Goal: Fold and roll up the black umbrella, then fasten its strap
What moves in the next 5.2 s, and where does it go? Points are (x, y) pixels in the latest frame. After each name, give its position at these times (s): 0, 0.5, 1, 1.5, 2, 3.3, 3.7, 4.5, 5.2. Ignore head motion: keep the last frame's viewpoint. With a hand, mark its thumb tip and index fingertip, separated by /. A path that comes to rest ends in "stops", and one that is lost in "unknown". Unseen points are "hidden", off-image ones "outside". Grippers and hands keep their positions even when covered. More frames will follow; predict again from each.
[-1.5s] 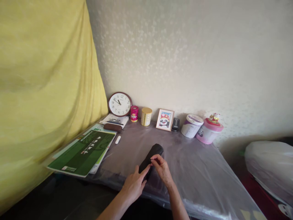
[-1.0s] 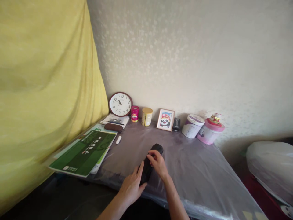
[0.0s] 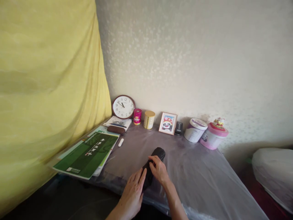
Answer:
black folding umbrella: (150, 167) (150, 167) (151, 167) (146, 164) (145, 163) (158, 167) (169, 172) (162, 166) (168, 173)
left hand: (138, 193)/(146, 170) (138, 193)/(145, 170) (136, 191)/(143, 170) (132, 178)/(131, 166) (123, 178)/(134, 160) (151, 189)/(147, 182) (155, 192)/(147, 188) unknown
right hand: (152, 163)/(147, 158) (151, 163)/(147, 162) (159, 164)/(157, 165) (180, 176)/(177, 174) (180, 178)/(176, 176) (182, 179)/(177, 172) unknown

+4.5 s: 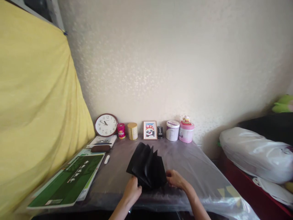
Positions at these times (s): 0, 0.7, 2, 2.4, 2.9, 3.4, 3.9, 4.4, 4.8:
black folding umbrella: (146, 167) (152, 171) (151, 172) (150, 173) (151, 172) (151, 172) (153, 173) (151, 173) (149, 172)
right hand: (167, 178)/(165, 181) (177, 171)/(176, 171) (144, 159)/(143, 157) (141, 164)/(139, 164) (141, 166)/(138, 168) (147, 153)/(145, 154) (170, 162)/(170, 163) (160, 163)/(161, 164) (144, 160)/(146, 161)

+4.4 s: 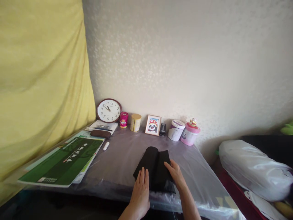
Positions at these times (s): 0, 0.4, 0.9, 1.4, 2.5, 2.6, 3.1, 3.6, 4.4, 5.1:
left hand: (141, 200)/(147, 171) (144, 201)/(147, 176) (145, 192)/(147, 175) (145, 192)/(148, 172) (143, 194)/(145, 168) stops
right hand: (164, 161)/(163, 163) (146, 155)/(148, 157) (143, 158)/(141, 160) (145, 163)/(142, 162) (171, 164)/(169, 166) (170, 164)/(168, 166) (162, 154)/(159, 153) (147, 154)/(148, 151) (145, 161)/(141, 161) (154, 149)/(153, 146)

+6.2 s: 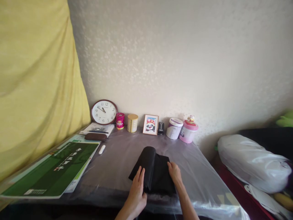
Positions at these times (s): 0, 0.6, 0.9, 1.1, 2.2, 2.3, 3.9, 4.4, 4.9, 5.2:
left hand: (141, 195)/(144, 169) (142, 198)/(145, 170) (142, 199)/(145, 175) (143, 198)/(144, 173) (144, 197)/(145, 171) (142, 199)/(145, 171) (134, 172)/(132, 173) (138, 180)/(137, 172) (145, 188)/(140, 168) (141, 189)/(138, 168)
right hand: (167, 162)/(166, 167) (157, 148)/(155, 153) (150, 149)/(149, 149) (147, 150)/(147, 150) (143, 160)/(139, 161) (144, 155)/(141, 156) (166, 165)/(163, 164) (151, 170)/(149, 173) (168, 167)/(163, 165) (165, 162)/(164, 163)

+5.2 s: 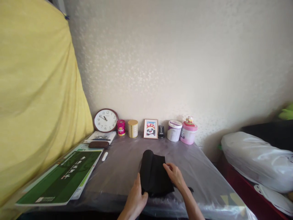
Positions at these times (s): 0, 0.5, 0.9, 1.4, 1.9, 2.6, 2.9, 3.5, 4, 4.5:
left hand: (143, 193)/(139, 173) (144, 195)/(140, 173) (143, 198)/(142, 179) (144, 206)/(147, 177) (141, 205)/(144, 175) (141, 201)/(144, 174) (141, 203)/(143, 174) (143, 202)/(145, 184) (143, 197)/(145, 177) (141, 201)/(146, 177)
right hand: (165, 165)/(164, 166) (149, 155)/(149, 154) (142, 161)/(141, 159) (140, 165)/(137, 166) (143, 157)/(140, 161) (167, 166)/(166, 169) (161, 163)/(161, 167) (143, 161)/(143, 159) (140, 164)/(138, 168) (141, 166)/(137, 167)

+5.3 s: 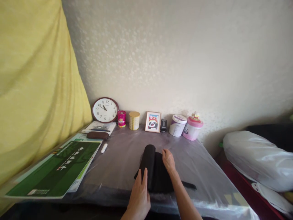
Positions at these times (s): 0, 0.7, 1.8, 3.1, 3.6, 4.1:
right hand: (163, 152)/(162, 150) (166, 162)/(164, 163) (147, 153)/(146, 151) (145, 155)/(141, 157) (164, 152)/(161, 151) (163, 161)/(162, 162)

